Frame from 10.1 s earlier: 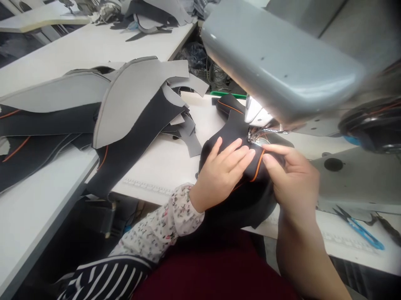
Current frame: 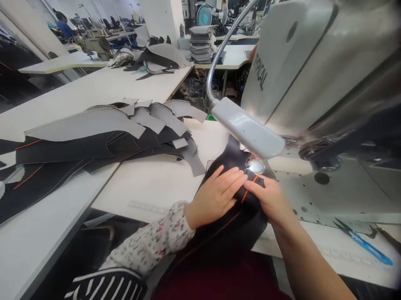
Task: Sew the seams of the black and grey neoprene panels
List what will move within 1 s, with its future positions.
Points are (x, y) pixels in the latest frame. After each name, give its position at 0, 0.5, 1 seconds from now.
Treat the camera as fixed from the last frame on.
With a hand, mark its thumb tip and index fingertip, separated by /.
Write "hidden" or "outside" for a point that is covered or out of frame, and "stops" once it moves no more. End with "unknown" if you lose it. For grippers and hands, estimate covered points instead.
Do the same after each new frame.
black and grey neoprene panel with orange trim: (231, 208) (239, 203) (243, 202)
left hand: (238, 201)/(246, 179) (241, 188)/(247, 172) (245, 187)/(250, 172)
right hand: (242, 180)/(241, 183) (256, 173)/(256, 167) (259, 168)/(257, 167)

